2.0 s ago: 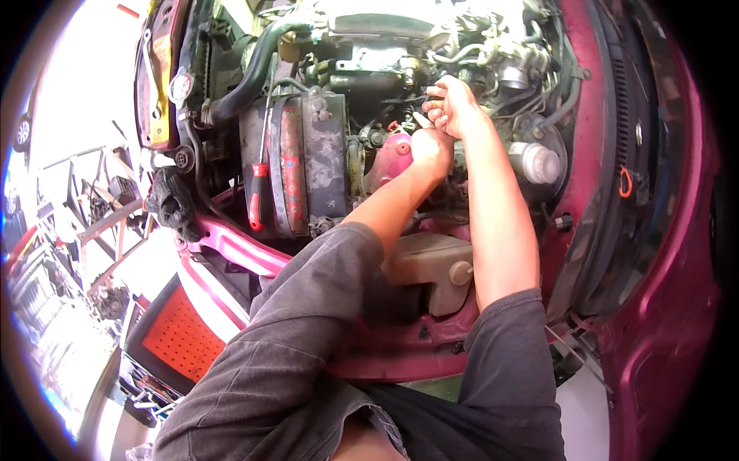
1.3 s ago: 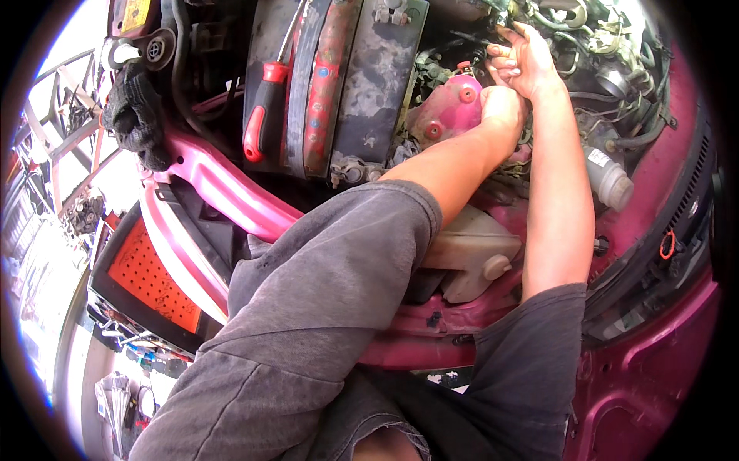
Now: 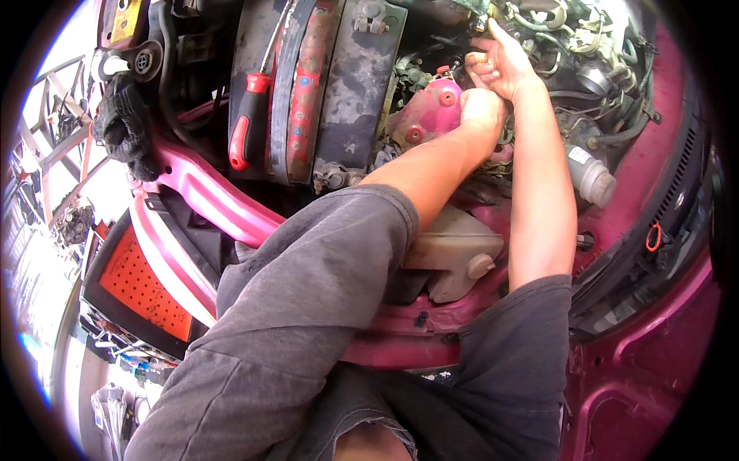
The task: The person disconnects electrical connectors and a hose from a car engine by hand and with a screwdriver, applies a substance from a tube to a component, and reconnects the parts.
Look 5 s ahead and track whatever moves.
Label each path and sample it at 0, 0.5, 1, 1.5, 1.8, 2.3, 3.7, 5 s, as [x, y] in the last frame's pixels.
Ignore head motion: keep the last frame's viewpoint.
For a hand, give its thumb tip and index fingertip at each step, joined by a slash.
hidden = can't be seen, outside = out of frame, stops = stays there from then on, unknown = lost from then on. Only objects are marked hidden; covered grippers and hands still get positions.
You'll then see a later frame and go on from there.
small crumpled stained rag: hidden hidden hidden [152, 367] [155, 349] [158, 404] [121, 346] [100, 356]
left hand: [484, 129]/[484, 119] [488, 110]/[496, 88] [283, 456]/[276, 427] [147, 350]/[149, 348] [157, 345]/[157, 344] [156, 389]/[153, 381] [122, 348]/[127, 343] [103, 370]/[102, 364]
right hand: [487, 19]/[465, 41] [572, 106]/[557, 87] [529, 336]/[519, 308] [278, 355]/[271, 320] [246, 370]/[231, 346] [195, 393]/[158, 403] [165, 355]/[131, 353] [172, 348]/[136, 322]

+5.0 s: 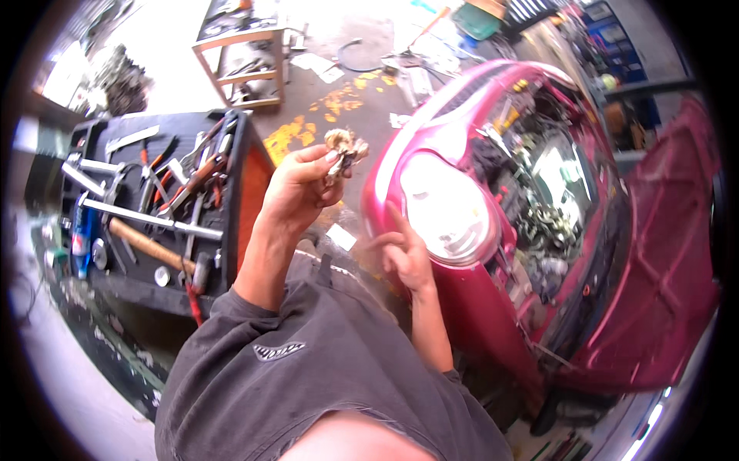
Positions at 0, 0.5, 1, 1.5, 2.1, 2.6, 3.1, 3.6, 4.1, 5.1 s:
small crumpled stained rag: [343, 152] [140, 276] [159, 274] [159, 274] [159, 274] [159, 274] [159, 274] hidden hidden hidden
dark knit work glove with orange cuff: [490, 157] [490, 157] [490, 157] [494, 154] [449, 164] [384, 193] [381, 213] [408, 206] [461, 233] [522, 213]
left hand: [333, 156]/[347, 157] [133, 273]/[129, 271] [325, 147]/[309, 150] [455, 148]/[447, 145] [422, 163]/[424, 164] [375, 202]/[361, 192] [369, 205]/[369, 201] [390, 239]/[390, 239] [426, 270]/[427, 269] [477, 240]/[492, 238]
right hand: [394, 245]/[397, 198] [401, 250]/[397, 227] [482, 238]/[491, 232] [500, 158]/[497, 150] [489, 171]/[489, 167] [390, 198]/[394, 196] [388, 218]/[391, 214] [412, 220]/[409, 215] [479, 238]/[475, 218] [529, 204]/[539, 181]

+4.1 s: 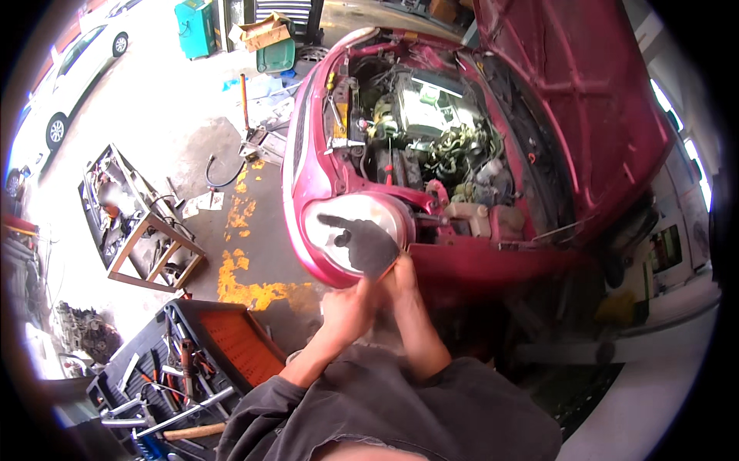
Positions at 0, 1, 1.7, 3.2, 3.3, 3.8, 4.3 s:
dark knit work glove with orange cuff: [366, 244] [406, 165] [500, 166] [403, 159] [395, 164] [370, 170] [366, 165]
dark knit work glove with orange cuff: hidden hidden hidden [372, 134] [376, 136] [346, 134] [353, 134]
left hand: [368, 294]/[366, 293] [391, 230]/[401, 217] [422, 197]/[427, 196] [377, 164]/[376, 159] [373, 152]/[377, 151] [348, 137]/[351, 128] [350, 123]/[374, 131]
right hand: [386, 231]/[369, 221] [408, 160]/[395, 138] [503, 161]/[516, 158] [390, 155]/[395, 140] [387, 155]/[395, 136] [357, 158]/[367, 154] [351, 149]/[361, 144]

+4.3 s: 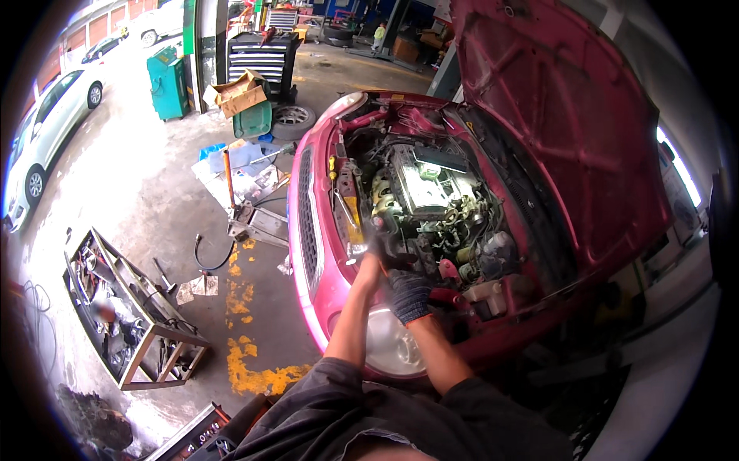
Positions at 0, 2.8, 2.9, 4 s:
dark knit work glove with orange cuff: [408, 295] [388, 312] [389, 313] [444, 297]
dark knit work glove with orange cuff: [376, 248] [343, 249] [346, 250] [420, 254]
left hand: [371, 234]/[392, 236] [326, 219]/[350, 202] [328, 219]/[355, 202] [436, 261]/[445, 233]
right hand: [382, 271]/[389, 262] [358, 311]/[368, 309] [359, 311]/[369, 310] [422, 300]/[426, 294]

